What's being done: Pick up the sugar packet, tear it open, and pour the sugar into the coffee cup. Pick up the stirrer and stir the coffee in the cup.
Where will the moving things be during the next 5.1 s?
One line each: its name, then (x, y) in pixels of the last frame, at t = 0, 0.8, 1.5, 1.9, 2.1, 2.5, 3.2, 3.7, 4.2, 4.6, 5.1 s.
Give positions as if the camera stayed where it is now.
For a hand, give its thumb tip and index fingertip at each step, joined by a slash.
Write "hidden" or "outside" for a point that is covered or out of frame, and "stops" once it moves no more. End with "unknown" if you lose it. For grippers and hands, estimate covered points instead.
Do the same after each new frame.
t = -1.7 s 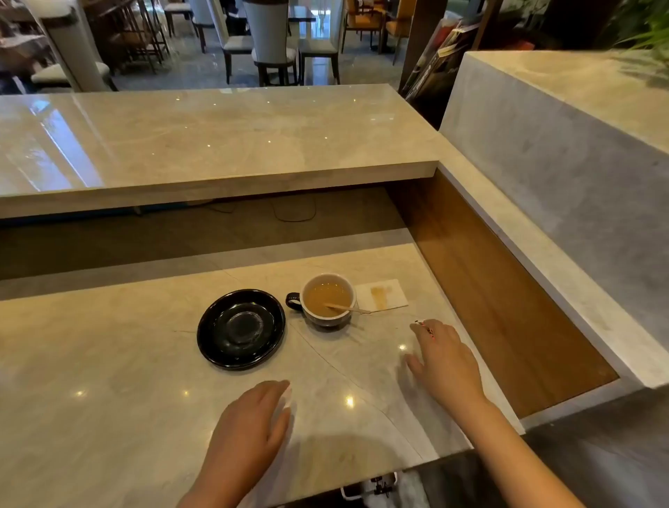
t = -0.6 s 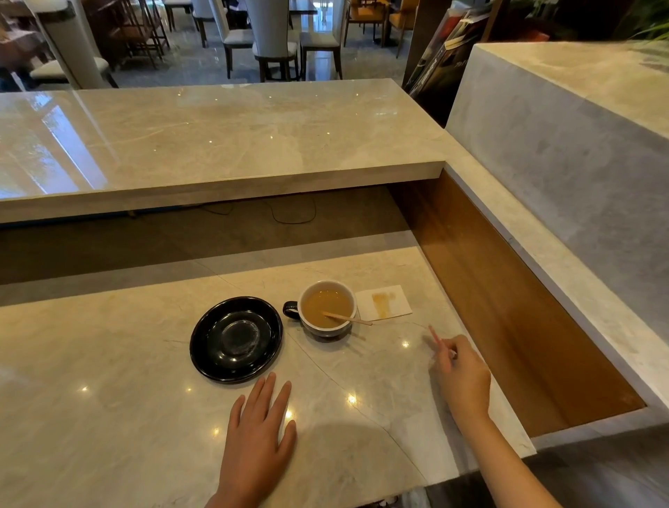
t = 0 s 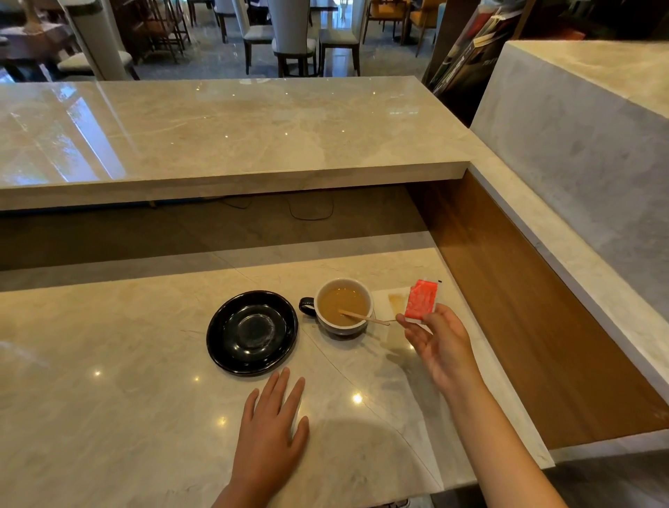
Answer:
red sugar packet: (422, 300) (359, 285) (382, 267) (429, 296) (448, 322) (462, 337) (446, 342) (449, 337) stops
wooden stirrer: (364, 317) (364, 317) (364, 317) (364, 317) (364, 317) (364, 317) (364, 317) (364, 317) (360, 311) (354, 293) (353, 313)
right hand: (417, 313)/(420, 304) (362, 287)/(366, 276) (388, 279)/(388, 273) (431, 305)/(431, 302) (445, 331)/(447, 330) (456, 342)/(460, 339) (440, 358)/(443, 354) (380, 332)/(384, 305) (371, 308)/(367, 301) (370, 287)/(364, 282) (366, 307)/(359, 301)

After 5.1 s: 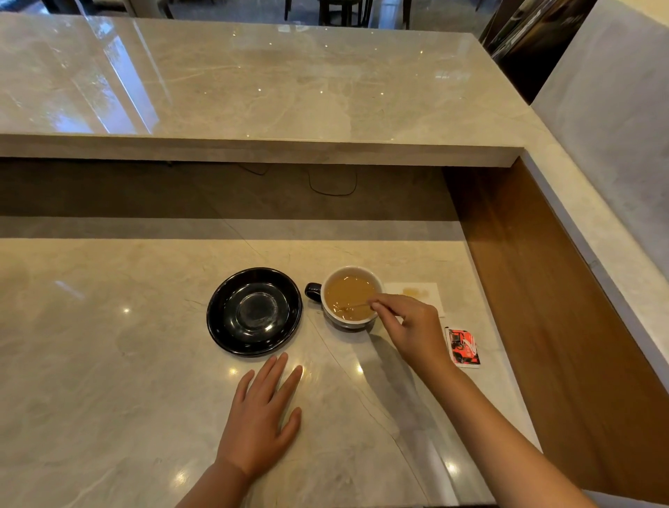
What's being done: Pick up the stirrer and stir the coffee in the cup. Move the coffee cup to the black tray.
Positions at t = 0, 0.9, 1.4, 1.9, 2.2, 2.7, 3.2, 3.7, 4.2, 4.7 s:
wooden stirrer: (362, 305) (374, 314) (366, 284) (383, 310) (357, 304) (383, 291) (358, 308) (389, 304) (409, 301) (433, 308)
right hand: (375, 305)/(369, 297) (382, 312)/(376, 307) (378, 283)/(373, 280) (392, 310)/(387, 305) (370, 307)/(365, 299) (394, 292)/(388, 288) (372, 312)/(366, 303) (403, 299)/(398, 296) (443, 291)/(433, 291) (445, 325)/(440, 309)

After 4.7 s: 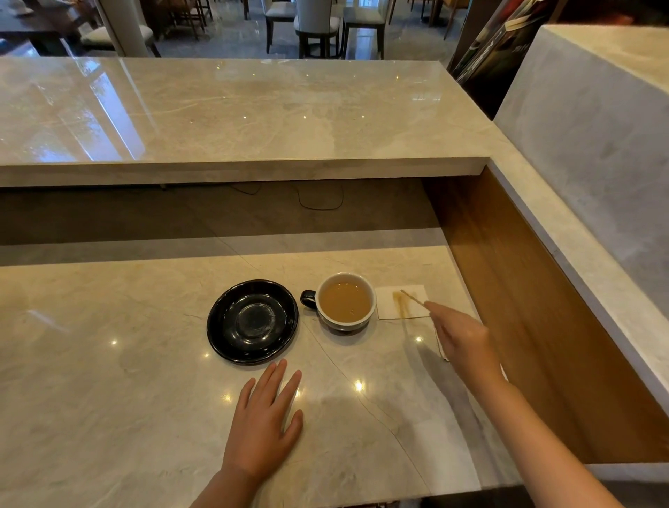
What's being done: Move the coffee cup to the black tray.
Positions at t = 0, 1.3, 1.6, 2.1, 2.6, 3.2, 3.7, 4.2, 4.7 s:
wooden stirrer: (418, 301) (398, 313) stops
black and white coffee cup: (345, 302) (345, 302) (345, 302) (342, 302) (318, 300) (248, 302) (243, 309) stops
right hand: (432, 319)/(426, 305) (378, 327)/(379, 300) (329, 329)/(332, 270) (332, 330)/(325, 272) (305, 333)/(298, 274) (239, 337)/(228, 279) (239, 338)/(224, 284) (238, 340)/(224, 281) (299, 302)/(310, 289)

